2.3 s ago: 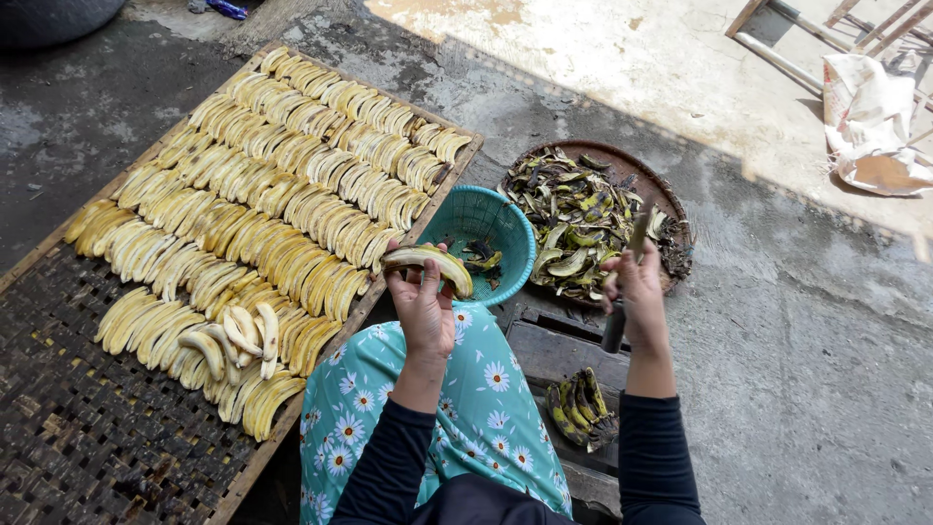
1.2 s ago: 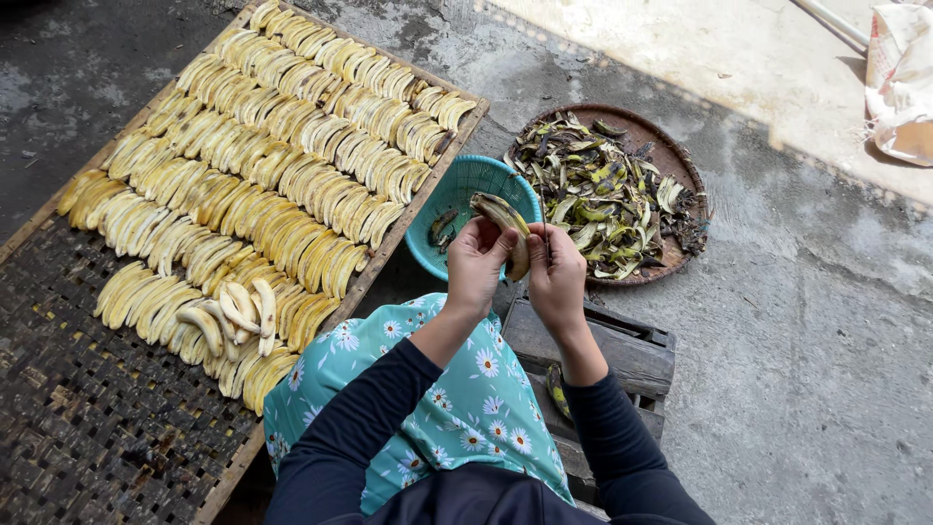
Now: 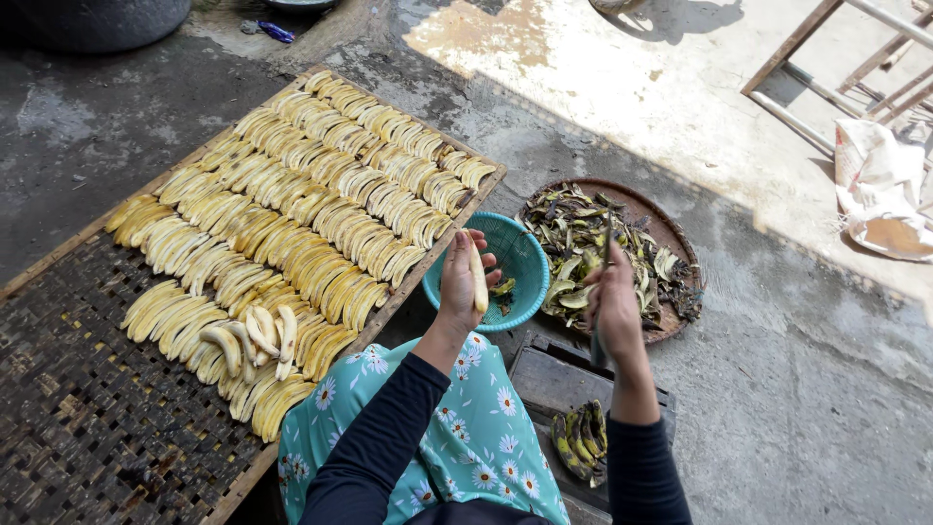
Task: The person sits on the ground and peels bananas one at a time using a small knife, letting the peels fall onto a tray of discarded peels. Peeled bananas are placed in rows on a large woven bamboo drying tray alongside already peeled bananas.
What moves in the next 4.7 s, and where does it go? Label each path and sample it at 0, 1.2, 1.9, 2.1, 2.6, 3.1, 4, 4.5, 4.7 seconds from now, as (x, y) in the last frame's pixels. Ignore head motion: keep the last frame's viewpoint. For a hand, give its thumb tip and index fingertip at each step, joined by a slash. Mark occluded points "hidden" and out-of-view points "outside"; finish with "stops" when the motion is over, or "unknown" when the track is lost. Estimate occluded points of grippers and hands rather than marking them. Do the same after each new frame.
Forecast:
small knife: (604, 284) hidden hidden (455, 276) (642, 359) (642, 506) (675, 433) (689, 446) (696, 416)
banana: (477, 274) (473, 276) (472, 303) (433, 313) (215, 328) stops
banana: hidden hidden hidden hidden hidden hidden (594, 374) (587, 324) (574, 326)
banana bunch with stalk: (582, 440) (582, 440) (582, 440) (582, 440) (582, 440) (600, 448) (642, 443) (653, 440) (641, 420)
left hand: (457, 234)/(476, 235) (447, 236)/(462, 239) (448, 264)/(480, 256) (455, 282)/(462, 277) (227, 323)/(190, 320) (547, 307)/(544, 283) (622, 402)/(633, 399) (590, 307)/(580, 301) (598, 322)/(572, 309)
right hand: (615, 272)/(608, 245) (488, 312)/(485, 276) (486, 311)/(482, 274) (477, 301)/(462, 259) (635, 378)/(663, 358) (620, 463)/(631, 481) (639, 438)/(643, 410) (654, 427)/(660, 412) (681, 409)/(714, 401)

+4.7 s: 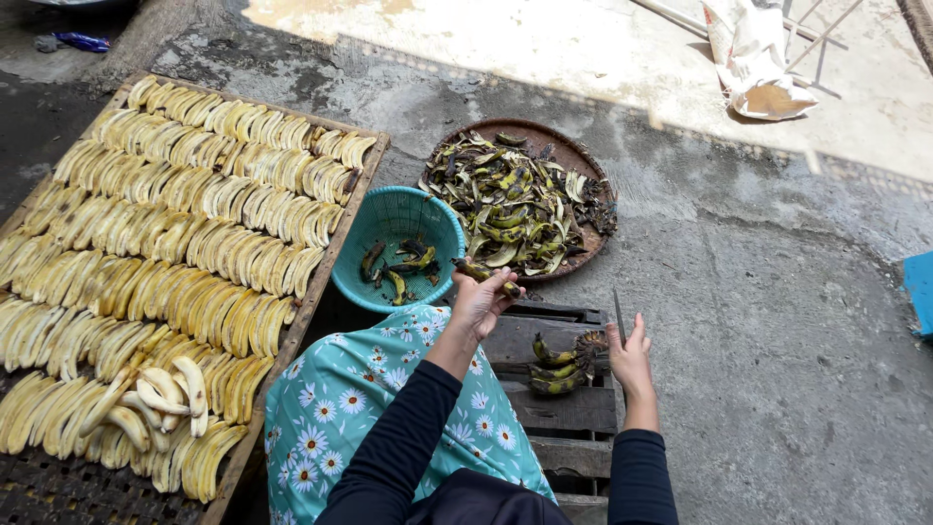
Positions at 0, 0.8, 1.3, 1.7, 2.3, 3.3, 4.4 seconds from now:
small knife: (620, 324) (484, 290) (507, 262) (525, 242) (391, 186) (558, 202) (487, 254)
banana: (487, 277) (454, 278) (486, 316) (457, 256) hidden (374, 234) (428, 251)
left hand: (506, 267)/(482, 261) (489, 279)/(434, 255) (482, 320)/(501, 282) (463, 249)/(454, 230) (408, 203)/(392, 179) (369, 235)/(344, 215) (426, 248)/(429, 242)
right hand: (605, 323)/(633, 305) (491, 309)/(502, 285) (558, 208)/(562, 207) (517, 203)/(525, 179) (403, 207)/(414, 170) (568, 170)/(550, 176) (470, 266)/(473, 260)

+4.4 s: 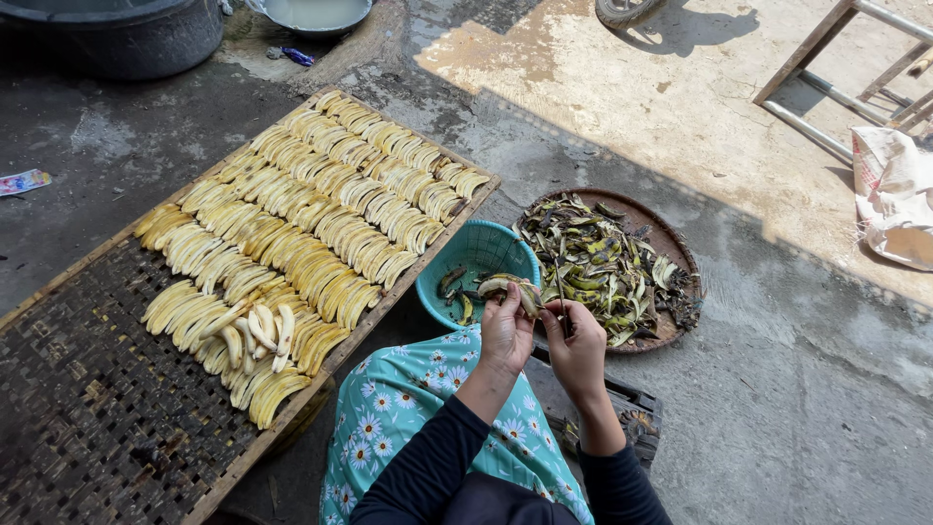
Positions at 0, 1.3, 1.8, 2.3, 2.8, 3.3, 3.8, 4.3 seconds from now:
small knife: (563, 306) (579, 296) (635, 250) (504, 329) (484, 333) (456, 313) (427, 309) (403, 306)
banana: (510, 289) (543, 290) (524, 295) (481, 285) (464, 297) (465, 312) (440, 327) (385, 339)
left hand: (509, 285)/(513, 282) (558, 292)/(558, 279) (519, 276)/(514, 254) (449, 254)/(467, 239) (425, 260)/(442, 256) (433, 267)/(448, 270) (420, 289)/(428, 290) (373, 301)/(392, 283)
right hand: (544, 312)/(549, 307) (559, 299)/(557, 301) (620, 259)/(622, 260) (518, 350)/(514, 307) (495, 350)/(485, 307) (486, 340)/(474, 298) (456, 336)/(442, 299) (424, 324)/(398, 284)

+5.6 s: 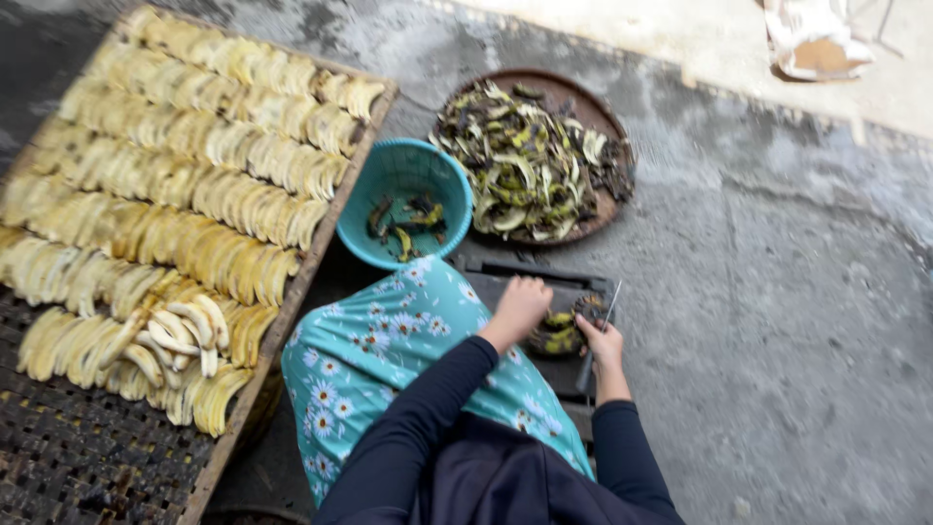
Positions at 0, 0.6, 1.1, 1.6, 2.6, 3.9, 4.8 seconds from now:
small knife: (599, 338) (602, 323) (612, 334) (549, 273) hidden (575, 137) (583, 248)
banana: hidden (554, 328) (502, 255) (509, 254) (549, 272) (533, 255) (503, 245)
banana bunch with stalk: (569, 328) (572, 327) (576, 338) (587, 347) stops
left hand: (542, 303)/(544, 297) (559, 303)/(566, 293) (508, 235)/(502, 228) (524, 244)/(502, 242) (550, 269)/(563, 258) (540, 249)/(547, 239) (491, 235)/(493, 223)
right hand: (573, 306)/(580, 313) (588, 300)/(585, 309) (595, 301)/(593, 311) (552, 288)/(569, 255) (575, 209)/(579, 215) (559, 169)/(599, 116) (581, 197)/(575, 204)

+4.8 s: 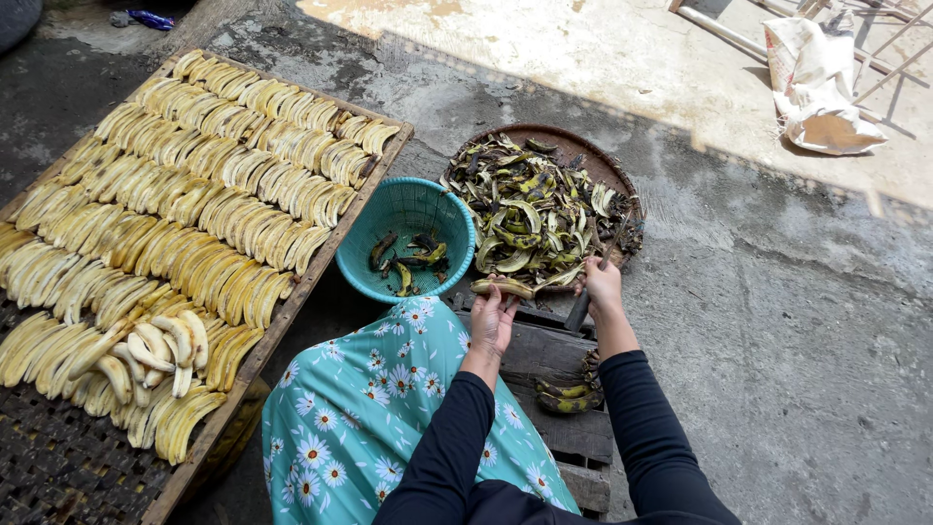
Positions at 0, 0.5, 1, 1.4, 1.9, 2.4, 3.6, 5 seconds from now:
small knife: (586, 296) (543, 291) (501, 287) (528, 258) (563, 220) (533, 231) (475, 329) hidden
banana: (503, 287) (508, 295) (501, 296) (503, 294) (509, 300) (512, 302) (444, 283) (442, 319)
left hand: (491, 276)/(495, 264) (496, 276)/(507, 273) (493, 273)/(511, 272) (525, 282)/(518, 272) (492, 276)/(497, 266) (502, 275)/(512, 261) (404, 251)/(420, 241) (406, 287)/(428, 272)
right hand: (584, 244)/(579, 251) (522, 281)/(522, 269) (519, 300)/(516, 286) (521, 291)/(519, 288) (551, 247)/(576, 232) (552, 256)/(552, 254) (492, 344)/(476, 302) (453, 324)/(439, 282)

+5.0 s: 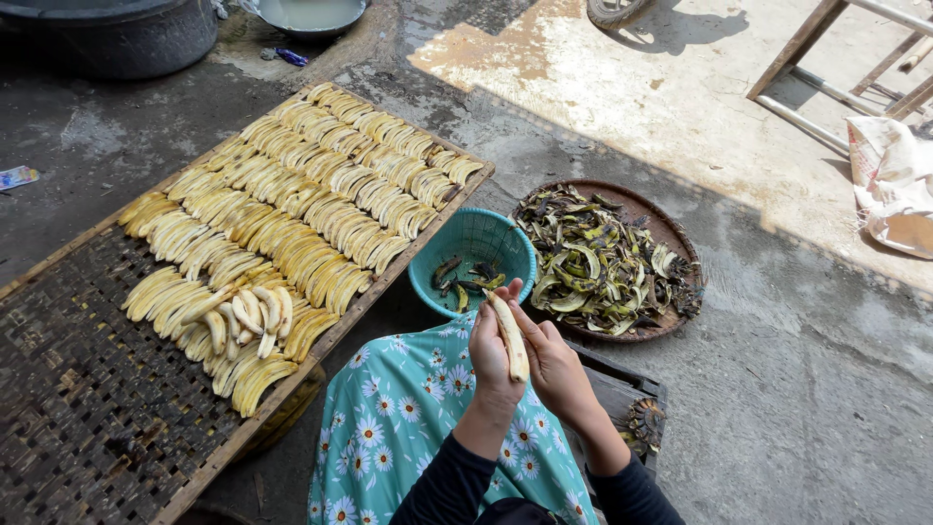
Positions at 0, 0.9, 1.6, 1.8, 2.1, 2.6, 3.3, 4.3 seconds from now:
small knife: hidden (659, 397) (650, 476) (649, 455) (648, 425) (683, 364) (667, 423) (601, 340)
banana: (510, 335) (227, 299) (266, 301) stops
banana bunch with stalk: (640, 426) (640, 426) (628, 430) (639, 420) (634, 406) (685, 327) (699, 291) (699, 291)
banana: hidden hidden hidden hidden hidden (579, 367) (595, 376) (577, 319)
left hand: (482, 302)/(504, 291) (241, 284)/(206, 296) (603, 422)/(604, 389) (594, 461)/(600, 421) (620, 453)/(609, 403) (587, 381)/(568, 351) (607, 389)/(590, 369) (597, 327)/(588, 314)
right hand: (520, 342)/(514, 301) (660, 357)/(667, 349) (632, 419)/(637, 431) (621, 416)/(637, 425) (632, 391)/(630, 403) (682, 327)/(675, 332) (667, 393)/(667, 386) (610, 366)/(622, 341)

